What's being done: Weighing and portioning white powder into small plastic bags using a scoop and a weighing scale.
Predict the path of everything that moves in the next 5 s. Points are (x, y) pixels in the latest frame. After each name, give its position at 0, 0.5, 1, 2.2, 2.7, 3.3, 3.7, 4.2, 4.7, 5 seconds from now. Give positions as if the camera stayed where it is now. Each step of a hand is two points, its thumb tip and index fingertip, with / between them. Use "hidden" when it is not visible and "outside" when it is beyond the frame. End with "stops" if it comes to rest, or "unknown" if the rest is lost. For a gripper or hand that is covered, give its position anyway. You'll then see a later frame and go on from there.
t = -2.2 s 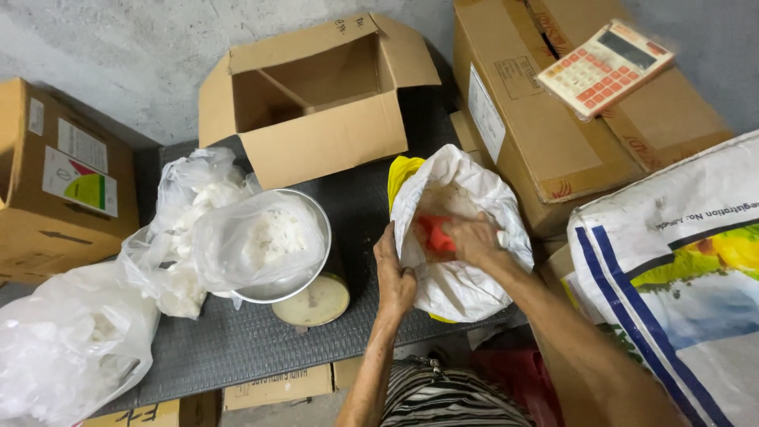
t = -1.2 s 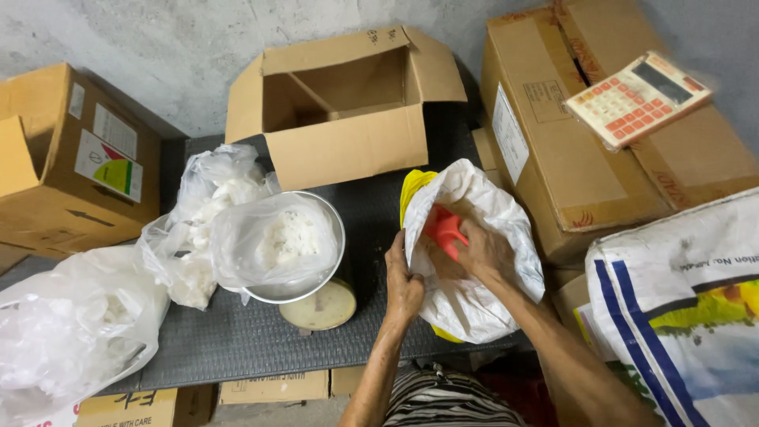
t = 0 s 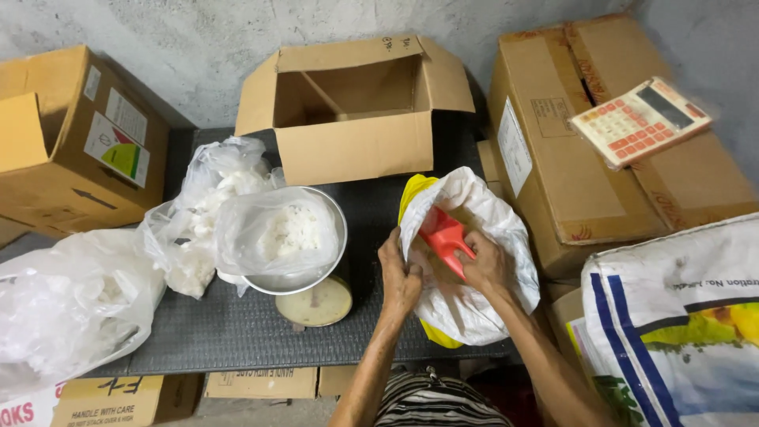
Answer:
red plastic scoop: (447, 238) (473, 250) (437, 231) (277, 230) (271, 235) (277, 240) (410, 241) (467, 266) (436, 250) (471, 268)
white woven sack of powder: (470, 257) (463, 259) (445, 264) (445, 264) (445, 264) (445, 264) (445, 264) (463, 265) (460, 252) (451, 261)
left hand: (412, 268)/(396, 229) (399, 240)/(389, 227) (374, 269)/(367, 247) (243, 243)/(244, 228) (248, 245)/(240, 221) (248, 247)/(244, 226) (223, 255)/(192, 233) (437, 242)/(437, 249) (457, 216)/(465, 213) (475, 272)/(470, 233)
right hand: (456, 253)/(466, 245) (489, 272)/(500, 264) (467, 250)/(475, 241) (294, 233)/(289, 233) (291, 239)/(284, 235) (300, 249)/(290, 235) (427, 250)/(441, 239) (488, 259)/(495, 244) (463, 225)/(451, 221) (488, 203)/(476, 195)

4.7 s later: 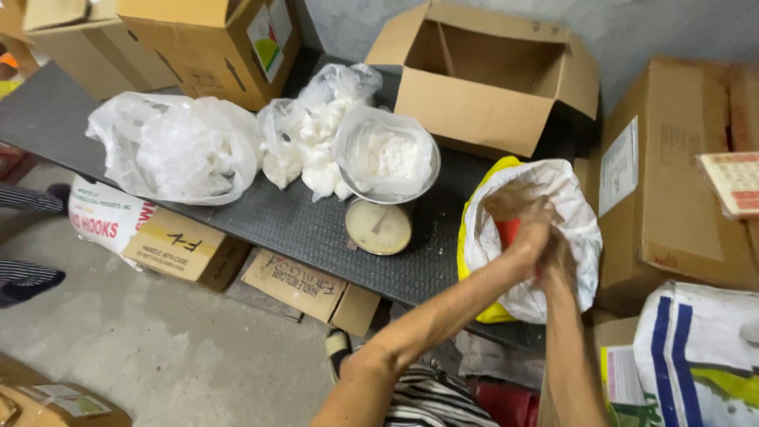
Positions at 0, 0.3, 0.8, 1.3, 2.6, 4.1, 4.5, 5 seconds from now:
red plastic scoop: (508, 231) (540, 256) (493, 242) stops
small plastic bag of white powder: (387, 154) (387, 154) (379, 158) (375, 166) (369, 154) (385, 176) (391, 178) (401, 181)
white woven sack of powder: (531, 242) (522, 244) (505, 242) stops
left hand: (548, 203)/(553, 208) (547, 257)/(556, 221) (361, 153)/(338, 114) (328, 130)/(325, 126) (350, 52)/(362, 52) (397, 164)/(404, 160) (391, 171)/(397, 167) (399, 178)/(405, 165)
right hand: (548, 216)/(533, 212) (588, 199)/(576, 190) (422, 170)/(436, 158) (402, 145)/(411, 148) (437, 87)/(437, 83) (352, 106)/(348, 84) (430, 98)/(431, 84) (460, 119)/(464, 106)

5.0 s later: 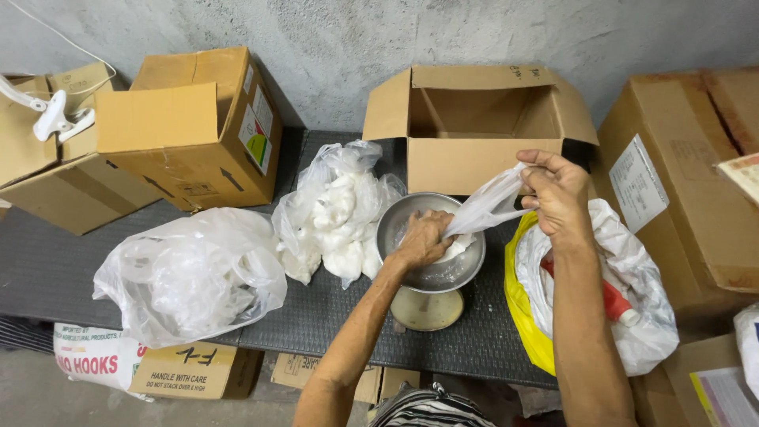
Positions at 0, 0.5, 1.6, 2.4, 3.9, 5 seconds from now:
small plastic bag of white powder: (457, 240) (455, 242) (432, 237) (455, 255) (433, 237) (431, 244)
left hand: (457, 239)/(457, 222) (445, 237)/(453, 232) (433, 226)/(433, 218) (447, 244)/(450, 240) (428, 228)/(429, 224) (429, 225)/(434, 222)
right hand: (523, 172)/(521, 158) (535, 194)/(529, 182) (487, 242)/(483, 254) (471, 233)/(472, 238) (429, 239)/(431, 229) (436, 224)/(437, 217)

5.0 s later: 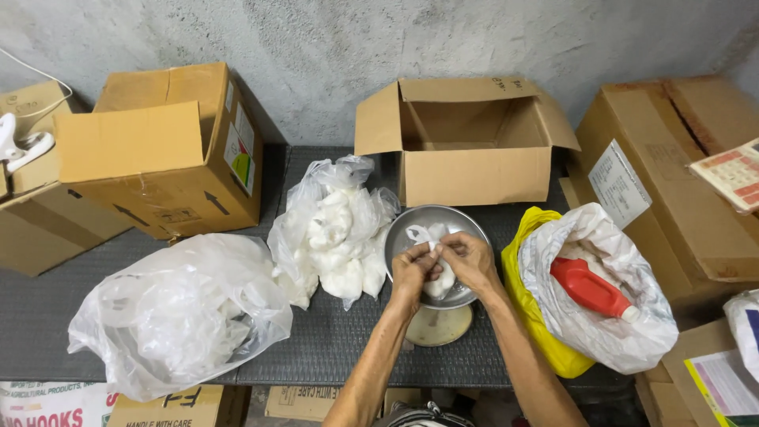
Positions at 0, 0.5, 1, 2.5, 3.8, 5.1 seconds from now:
small plastic bag of white powder: (438, 270) (439, 266) (444, 266) (320, 291) (325, 329) (325, 329)
left hand: (436, 251)/(439, 247) (432, 244)/(436, 242) (444, 254)/(433, 246) (320, 288)/(312, 286) (274, 334)/(241, 329) (310, 311)/(309, 306)
right hand: (441, 249)/(441, 241) (444, 246)/(444, 239) (445, 245)/(445, 244) (324, 314)/(324, 282) (338, 334)/(325, 320) (334, 295)/(341, 280)

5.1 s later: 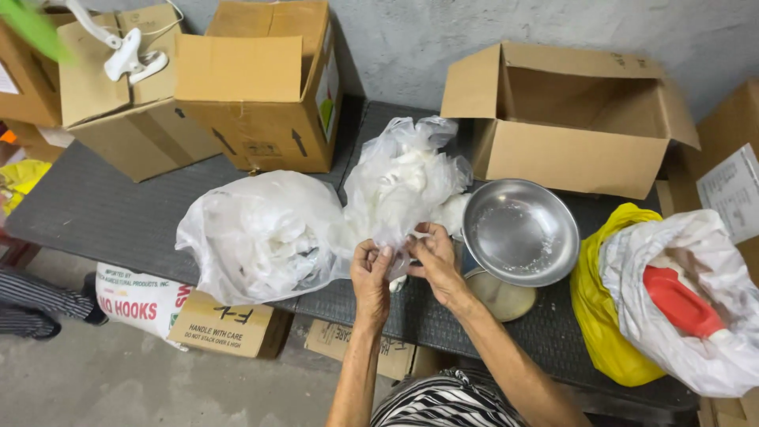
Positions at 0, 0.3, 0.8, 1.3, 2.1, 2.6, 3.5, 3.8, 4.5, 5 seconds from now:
small empty clear plastic bag: (397, 231) (408, 243) (411, 247) (402, 256) (452, 238) (507, 224) (524, 227) (517, 224) (514, 222) (520, 228)
left hand: (384, 249)/(381, 245) (405, 259)/(390, 244) (355, 253)/(361, 246) (358, 226)/(363, 214) (383, 212)/(395, 213) (468, 241)/(479, 216) (496, 231)/(491, 198) (490, 227)/(488, 194) (467, 227)/(469, 196) (484, 230)/(485, 198)
right hand: (410, 239)/(415, 228) (420, 247)/(416, 246) (469, 226)/(457, 227) (428, 280)/(426, 264) (523, 250)/(518, 228) (534, 248)/(557, 196) (545, 244)/(554, 207) (515, 236)/(521, 201) (550, 232)/(557, 198) (505, 259)/(506, 234)

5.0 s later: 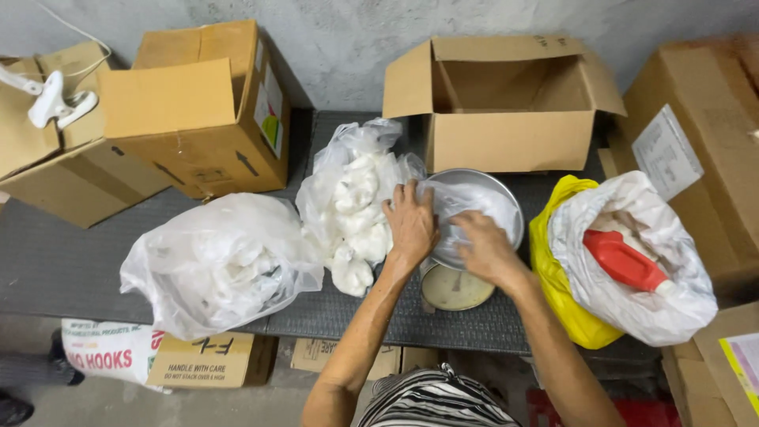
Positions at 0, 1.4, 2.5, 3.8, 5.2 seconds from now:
red plastic scoop: (624, 261) (618, 247) (690, 260) (656, 247) (601, 237)
small empty clear plastic bag: (466, 213) (484, 219) stops
white woven sack of powder: (630, 259) (649, 254) (664, 253) (662, 249) (653, 250)
left hand: (434, 221)/(429, 190) (602, 273)/(563, 239) (615, 284)/(593, 243) (619, 282)/(600, 238) (602, 277)/(584, 235)
right hand: (457, 245)/(454, 222) (624, 252)/(625, 235) (641, 253)/(638, 254) (652, 254)/(646, 245) (600, 248)/(602, 235)

